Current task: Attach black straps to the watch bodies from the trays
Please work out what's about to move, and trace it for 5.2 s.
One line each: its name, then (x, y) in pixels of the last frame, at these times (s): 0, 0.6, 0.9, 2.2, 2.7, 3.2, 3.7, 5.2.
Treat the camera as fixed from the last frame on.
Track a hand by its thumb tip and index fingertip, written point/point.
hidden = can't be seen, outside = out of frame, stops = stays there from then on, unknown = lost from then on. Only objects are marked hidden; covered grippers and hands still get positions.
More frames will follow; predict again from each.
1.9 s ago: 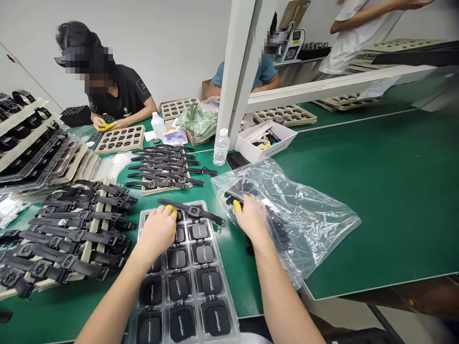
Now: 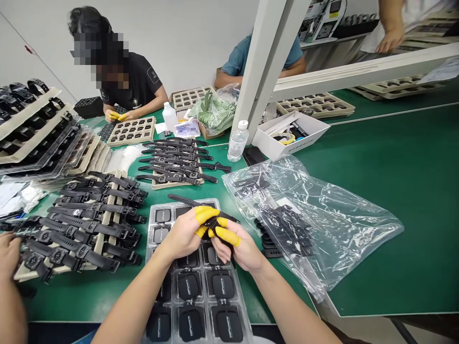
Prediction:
black smartwatch: (209, 222) (212, 221) (212, 222) (213, 222) (215, 222) (213, 223) (186, 212) (184, 217)
pair of black straps: (224, 234) (224, 232) (224, 233) (224, 236) (219, 241) (221, 235) (199, 217) hidden
left hand: (203, 225)/(221, 214) (209, 227)/(218, 216) (208, 228)/(216, 218) (203, 227)/(223, 212) (212, 229)/(227, 212) (214, 232)/(226, 214) (160, 210)/(171, 209) (165, 222)/(163, 220)
right hand: (215, 226)/(214, 235) (218, 221)/(218, 231) (217, 222)/(218, 233) (213, 226)/(214, 232) (218, 222)/(220, 228) (217, 225)/(216, 229) (210, 222)/(206, 222) unknown

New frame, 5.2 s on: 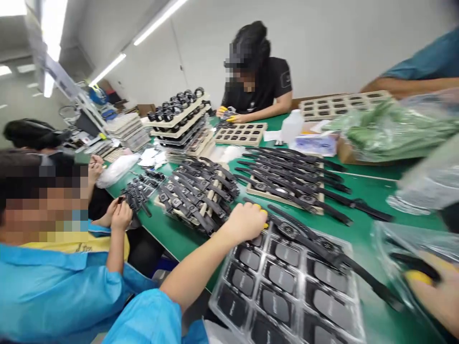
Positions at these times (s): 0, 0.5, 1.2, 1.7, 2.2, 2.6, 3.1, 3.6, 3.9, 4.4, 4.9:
black smartwatch: hidden hidden (333, 234) (343, 244) (344, 249) (351, 250) (353, 254) (346, 254) (343, 255) (337, 243) (301, 207)
pair of black straps: hidden hidden (394, 284) (376, 289) (377, 284) (386, 285) (387, 289) (389, 292) (387, 291) (397, 296) (340, 264)
left hand: (262, 222)/(258, 220) (365, 263)/(358, 266) (337, 241)/(342, 231) (321, 246)/(375, 245) (327, 243)/(378, 248) (336, 246)/(375, 246) (350, 254)/(370, 252) (344, 255)/(361, 253) (340, 256)/(355, 254) (362, 256)/(364, 246) (335, 213)/(323, 205)

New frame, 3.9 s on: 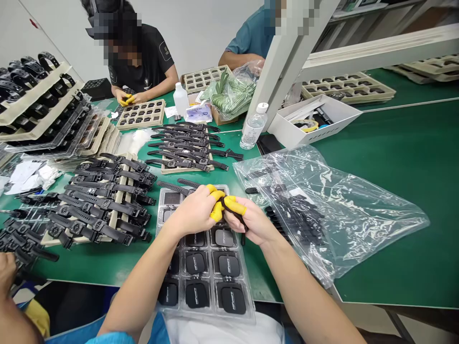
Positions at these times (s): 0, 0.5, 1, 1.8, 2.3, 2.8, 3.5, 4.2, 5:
black smartwatch: (222, 203) (216, 197) (193, 179) (224, 196) (222, 198) (188, 193) (170, 198) stops
pair of black straps: (237, 219) (241, 219) (217, 215) (234, 209) (236, 212) (218, 197) hidden hidden hidden
pair of black straps: hidden hidden hidden hidden hidden hidden hidden (259, 176) (224, 224)
left hand: (218, 207)/(226, 199) (224, 202)/(225, 193) (205, 178)/(201, 173) (220, 201)/(235, 189) (224, 205)/(237, 191) (167, 193)/(174, 194) (159, 188)/(160, 189) (220, 220)/(218, 219) (207, 206)/(224, 195)
right hand: (225, 200)/(229, 211) (230, 197)/(228, 206) (229, 199)/(231, 206) (229, 198)/(232, 204) (231, 198)/(231, 205) (237, 191)/(231, 195) (255, 196)/(248, 191) (262, 180)/(264, 177) (216, 209)/(212, 214)

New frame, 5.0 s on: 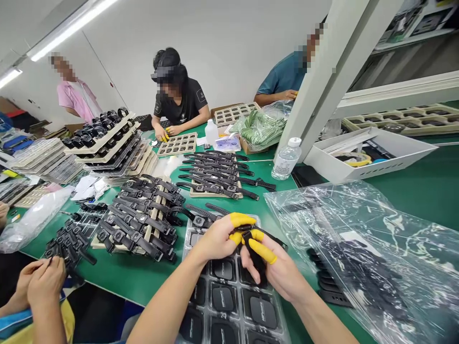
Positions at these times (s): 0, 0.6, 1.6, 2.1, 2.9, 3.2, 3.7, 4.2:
black smartwatch: (244, 230) (246, 229) (233, 223) (245, 229) (252, 237) (250, 232) (243, 226) (247, 242)
pair of black straps: (257, 256) (262, 251) (265, 256) (266, 255) (263, 249) (267, 252) (263, 236) (273, 255)
left hand: (238, 234)/(256, 224) (240, 232)/(257, 224) (241, 222)/(236, 217) (245, 232)/(255, 221) (250, 244)/(260, 229) (255, 246)/(263, 224) (220, 226)/(224, 226) (224, 236)/(224, 233)
right hand: (247, 238)/(242, 243) (255, 233)/(253, 241) (254, 236)/(254, 252) (255, 236)/(253, 248) (254, 235)/(259, 250) (258, 236)/(257, 246) (276, 248)/(278, 256) (287, 230)/(278, 229)

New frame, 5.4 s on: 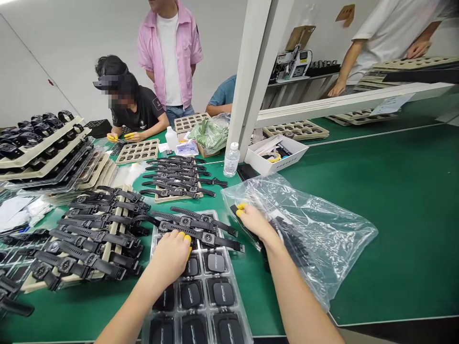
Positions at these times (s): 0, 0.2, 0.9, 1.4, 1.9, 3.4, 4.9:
black smartwatch: hidden (184, 230) (203, 233) (206, 233) (198, 232) (208, 232) (186, 242)
pair of black straps: (237, 212) (244, 228) (221, 255) (225, 253) (224, 254) (219, 241) (205, 246)
left hand: (185, 246)/(184, 251) (184, 235)/(186, 234) (195, 237)/(211, 226) (201, 240)/(212, 225) (204, 235)/(204, 231) (204, 238)/(214, 222) (160, 250)/(165, 245)
right hand: (237, 212)/(235, 212) (235, 216)/(232, 215) (206, 235)/(206, 245) (209, 228)/(208, 240) (210, 230)/(208, 241) (209, 231)/(212, 239) (241, 239)/(232, 228)

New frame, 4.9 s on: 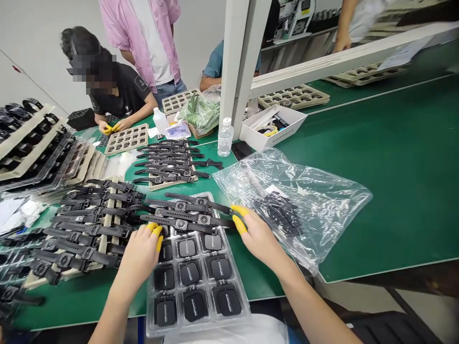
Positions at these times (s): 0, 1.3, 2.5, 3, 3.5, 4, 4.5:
black smartwatch: hidden (162, 243) (195, 257) (199, 262) (182, 265) (157, 240) (196, 265)
pair of black straps: hidden (262, 207) (207, 278) (213, 284) (213, 296) (185, 272) (207, 286)
left hand: (157, 237)/(162, 231) (166, 243)/(167, 239) (191, 261)/(203, 244) (195, 268)/(207, 253) (191, 269)/(187, 262) (164, 240)/(162, 232) (189, 266)/(207, 251)
right hand: (236, 218)/(227, 208) (264, 229)/(272, 223) (200, 260)/(203, 268) (200, 261)/(203, 274) (195, 267)/(196, 274) (199, 269)/(204, 273) (194, 268)/(200, 277)

